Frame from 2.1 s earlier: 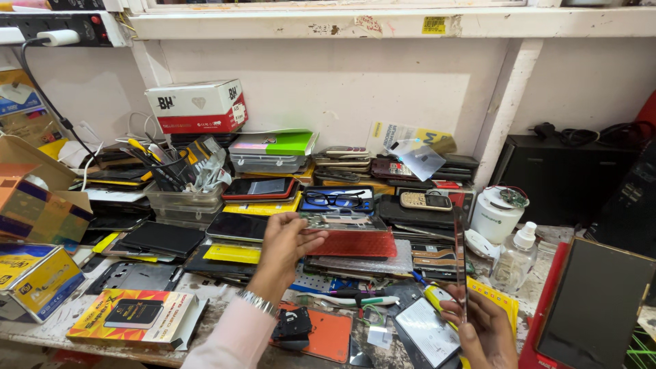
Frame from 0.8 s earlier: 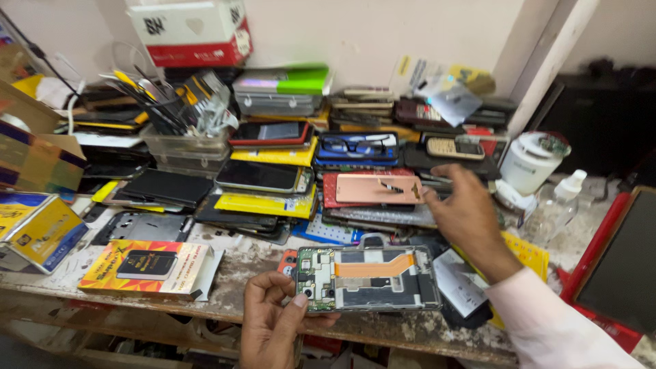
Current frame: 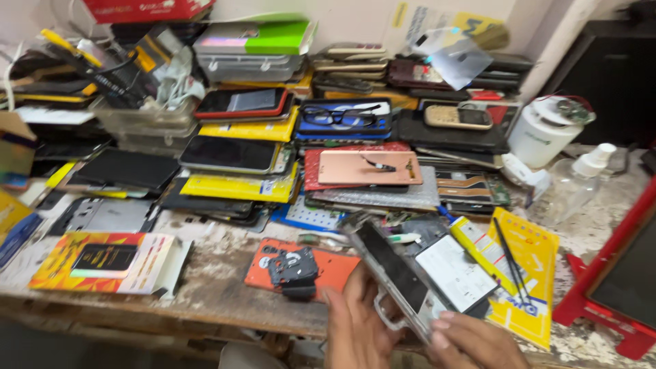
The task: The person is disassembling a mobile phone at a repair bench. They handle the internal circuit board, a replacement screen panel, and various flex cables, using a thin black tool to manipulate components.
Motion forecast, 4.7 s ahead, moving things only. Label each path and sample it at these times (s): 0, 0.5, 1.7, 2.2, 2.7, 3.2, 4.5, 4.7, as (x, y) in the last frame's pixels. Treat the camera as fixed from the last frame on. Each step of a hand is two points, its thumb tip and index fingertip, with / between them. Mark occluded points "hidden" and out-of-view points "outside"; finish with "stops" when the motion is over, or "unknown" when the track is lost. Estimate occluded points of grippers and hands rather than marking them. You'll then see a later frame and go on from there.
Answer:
opened smartphone chassis: (395, 279) (350, 282) (345, 281) (342, 276) (336, 276) (339, 280) (358, 275) (357, 276)
black tweezers: (509, 256) (509, 256) (505, 248) (530, 302) (470, 335) (454, 334) (444, 348) (442, 348)
left hand: (322, 294)/(376, 255) (292, 273)/(348, 242) (288, 271)/(339, 236) (286, 266)/(337, 234) (283, 272)/(331, 234) (286, 286)/(332, 241) (324, 275)/(340, 245) (324, 276)/(344, 245)
right hand: (427, 350)/(427, 343) (423, 347)/(424, 320) (504, 268)/(515, 244) (521, 296)/(515, 279) (474, 334)/(480, 319) (449, 341)/(459, 327) (434, 339)/(447, 333) (433, 340)/(444, 338)

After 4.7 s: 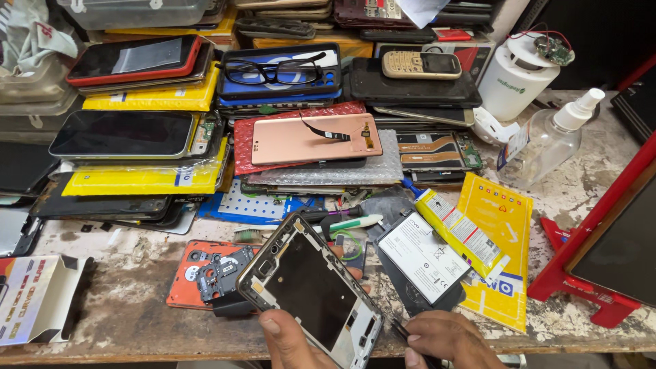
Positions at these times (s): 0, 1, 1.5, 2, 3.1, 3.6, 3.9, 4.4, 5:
opened smartphone chassis: (311, 292) (313, 296) (311, 302) (297, 347) (313, 351) (316, 344) (331, 345) (365, 361) outside
black tweezers: (417, 345) (425, 362) outside outside outside outside outside outside (474, 337)
left hand: (258, 310)/(295, 246) (260, 302)/(298, 258) (258, 303)/(294, 252) outside/(283, 274) (222, 355)/(310, 279) (231, 326)/(342, 282) (251, 324)/(332, 273) (285, 328)/(331, 287) (296, 338)/(372, 302)
right hand: (407, 342)/(420, 342) (408, 343)/(416, 347) (410, 352)/(416, 352) (408, 364)/(409, 362) outside outside/(394, 361) (402, 354)/(406, 330) (409, 332)/(427, 321) (414, 290)/(428, 287)

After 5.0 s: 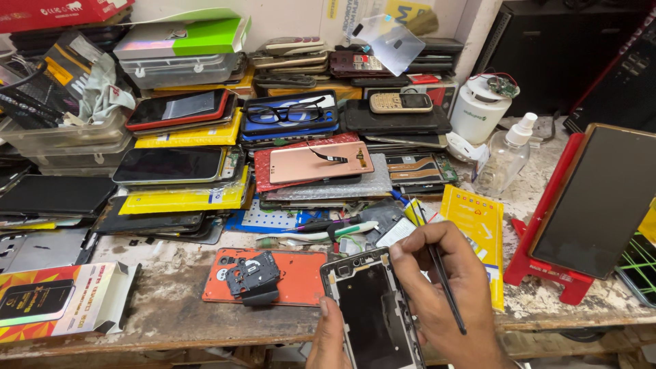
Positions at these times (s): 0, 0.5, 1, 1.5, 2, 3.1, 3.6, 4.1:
opened smartphone chassis: (374, 326) (376, 340) (392, 345) (391, 348) (374, 327) (370, 320) stops
black tweezers: (444, 282) (456, 282) (424, 291) (424, 280) (443, 298) (414, 287) stops
left hand: (314, 299)/(370, 275) (308, 300)/(376, 275) (328, 300)/(384, 278) (331, 305)/(402, 294) (322, 280)/(374, 264) (321, 278)/(359, 256) stops
right hand: (398, 253)/(409, 251) (408, 267)/(413, 262) (380, 288)/(381, 277) (378, 287)/(381, 279) (412, 272)/(406, 243) (375, 278)/(377, 259) (374, 279)/(376, 259) (370, 280)/(371, 261)

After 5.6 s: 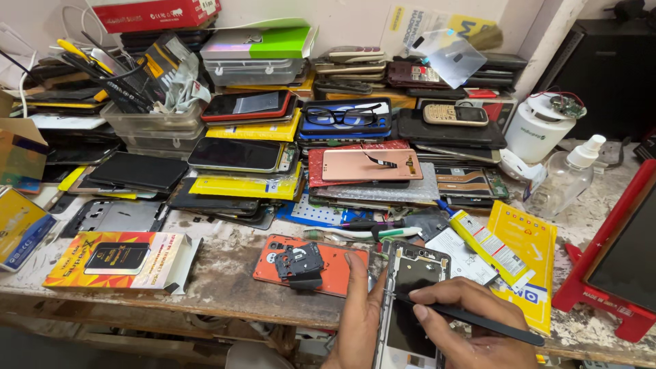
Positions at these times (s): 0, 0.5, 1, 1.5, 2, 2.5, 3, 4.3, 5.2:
opened smartphone chassis: (411, 320) (407, 317) (407, 313) (400, 310) stops
black tweezers: (469, 318) (467, 312) (461, 334) (456, 326) (457, 339) (458, 349) (453, 359) outside outside
left hand: (348, 256)/(418, 257) (344, 253)/(421, 251) (339, 251)/(420, 249) (327, 251)/(424, 258) (324, 252)/(422, 262) (325, 250)/(418, 255) (326, 250)/(415, 253) (341, 249)/(418, 253) (348, 249)/(417, 255)
right hand: (423, 314)/(421, 298) (422, 313)/(422, 299) (411, 328)/(410, 313) (413, 325)/(414, 312) (404, 334)/(403, 319) (406, 343)/(406, 329) (403, 353)/(405, 339) outside outside

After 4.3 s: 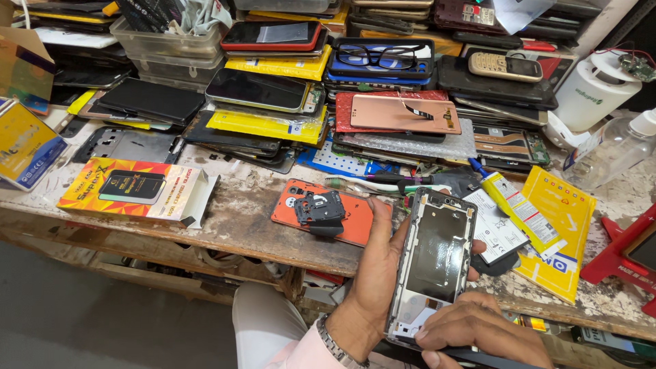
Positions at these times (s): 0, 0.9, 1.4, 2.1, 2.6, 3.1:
black tweezers: (478, 358) (476, 354) (497, 355) (509, 361) (501, 363) outside
left hand: (373, 200)/(458, 210) (379, 201)/(457, 213) (384, 201)/(456, 216) stops
right hand: (424, 347)/(434, 344) (425, 336)/(434, 335) (429, 345)/(438, 344) (443, 346)/(453, 352) (435, 345)/(444, 348) (433, 356)/(441, 352)

